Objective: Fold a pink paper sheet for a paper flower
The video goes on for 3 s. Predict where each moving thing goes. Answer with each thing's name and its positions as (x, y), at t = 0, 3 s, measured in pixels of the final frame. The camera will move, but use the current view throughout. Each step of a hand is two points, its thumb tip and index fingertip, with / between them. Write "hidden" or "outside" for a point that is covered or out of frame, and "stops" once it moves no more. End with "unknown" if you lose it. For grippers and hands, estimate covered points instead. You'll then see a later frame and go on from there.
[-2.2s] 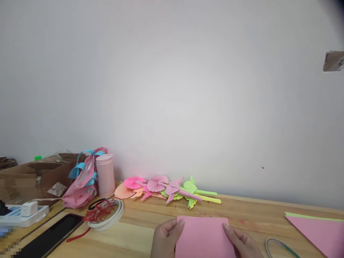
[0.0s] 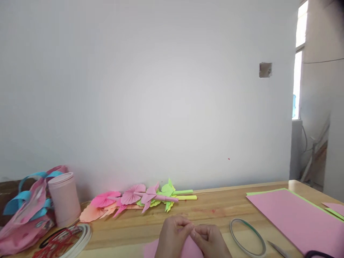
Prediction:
pink paper sheet: (185, 249) (172, 245)
left hand: (193, 223)/(196, 232) (173, 227)/(168, 235)

